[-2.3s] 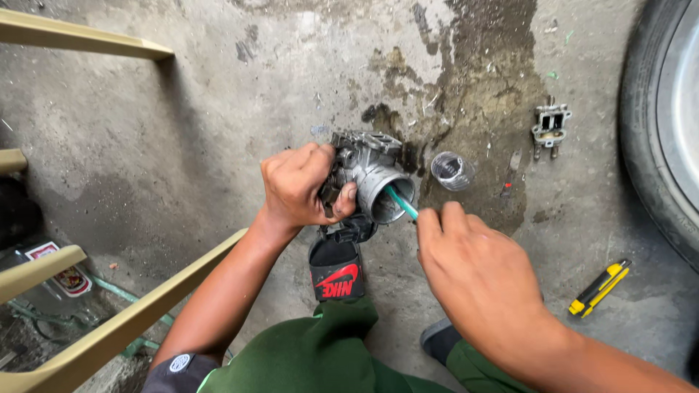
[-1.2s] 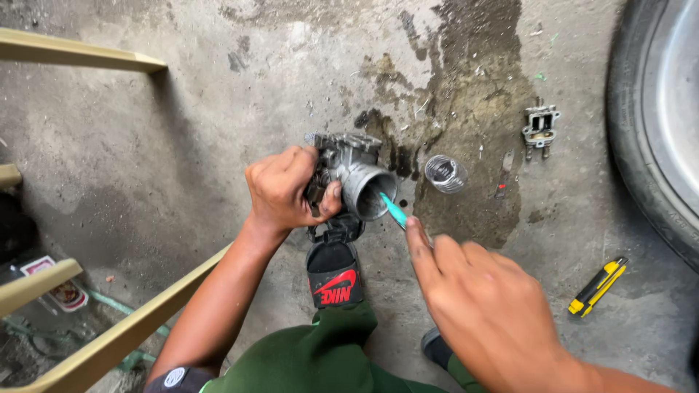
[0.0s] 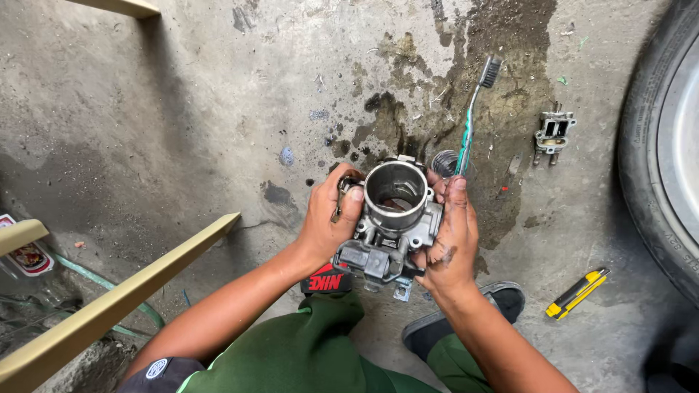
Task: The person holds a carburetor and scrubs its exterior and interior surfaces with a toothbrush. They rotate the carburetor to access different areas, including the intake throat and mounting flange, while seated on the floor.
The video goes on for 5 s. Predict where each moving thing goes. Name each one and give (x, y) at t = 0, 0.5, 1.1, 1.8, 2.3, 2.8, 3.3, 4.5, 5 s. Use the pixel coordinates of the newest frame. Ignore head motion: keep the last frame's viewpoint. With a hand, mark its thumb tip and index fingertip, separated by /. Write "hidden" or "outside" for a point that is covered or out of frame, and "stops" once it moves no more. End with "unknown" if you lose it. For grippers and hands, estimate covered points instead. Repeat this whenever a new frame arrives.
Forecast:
metal carburetor: (388, 224) (389, 217) (362, 215) (344, 207) (359, 225) (365, 226) (358, 214) (368, 212) (364, 190)
teal-handled toothbrush: (467, 131) (448, 148) (430, 114) (493, 176) (483, 186) (496, 197) (413, 267) (421, 244) (413, 237)
left hand: (361, 187)/(359, 184) (365, 200)/(355, 171) (322, 240)/(321, 117) (316, 143)/(362, 152) (344, 177)/(380, 193) (348, 176)/(393, 192) (324, 178)/(375, 159) (341, 208)/(365, 149) (346, 198)/(345, 134)
right hand: (466, 182)/(426, 186) (449, 184)/(412, 175) (415, 176)/(378, 163) (489, 220)/(481, 193) (507, 215)/(503, 192) (519, 231)/(532, 220) (445, 291)/(441, 269) (424, 244)/(427, 250) (427, 237)/(426, 260)

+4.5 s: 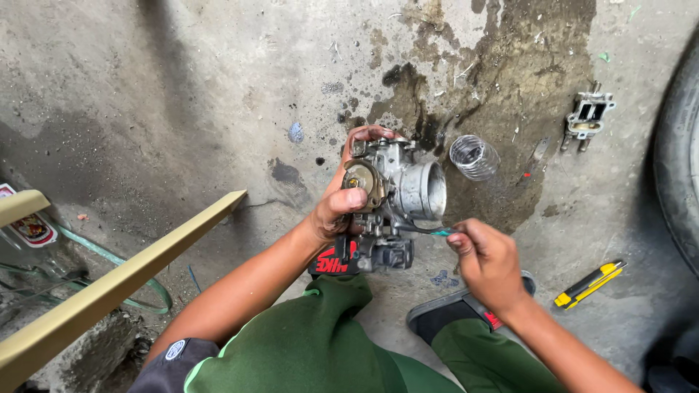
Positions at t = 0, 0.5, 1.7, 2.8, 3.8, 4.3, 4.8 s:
metal carburetor: (387, 199) (383, 174) (368, 172) (370, 198) (375, 192) (378, 184) (362, 178)
teal-handled toothbrush: (439, 233) (431, 224) (448, 207) (441, 212) (453, 202) (432, 200) (444, 208)
left hand: (359, 194)/(386, 129) (365, 183)/(364, 111) (335, 120)/(381, 115) (351, 130)/(391, 151) (349, 138)/(396, 160) (352, 126)/(393, 146) (347, 117)/(396, 130)
right hand: (442, 233)/(444, 238) (447, 226)/(444, 250) (467, 211)/(477, 213) (456, 213)/(462, 206) (466, 200)/(477, 177) (457, 197)/(472, 175) (466, 198)/(495, 179)

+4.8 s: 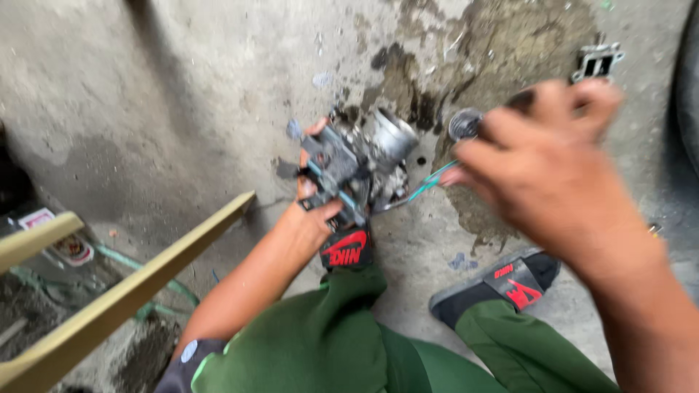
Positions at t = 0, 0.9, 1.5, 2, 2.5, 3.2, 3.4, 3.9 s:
metal carburetor: (355, 164) (366, 155) (342, 162) (357, 170) (352, 165) (328, 139) (346, 162) (382, 185)
teal-handled toothbrush: (430, 182) (448, 66) (539, 67) (496, 133) (499, 162) (402, 179) (431, 170) (454, 183)
left hand: (331, 105)/(383, 112) (328, 112)/(382, 117) (311, 135)/(363, 114) (325, 143)/(376, 131) (313, 129)/(372, 115) (280, 100)/(335, 78) (322, 124)/(352, 92) (376, 146)/(384, 126)
right hand: (451, 169)/(479, 146) (395, 117)/(425, 122) (526, 109)/(532, 124) (535, 155)/(524, 131) (517, 192)/(520, 178) (421, 210)/(413, 187) (453, 190)/(449, 171) (479, 150)/(492, 166)

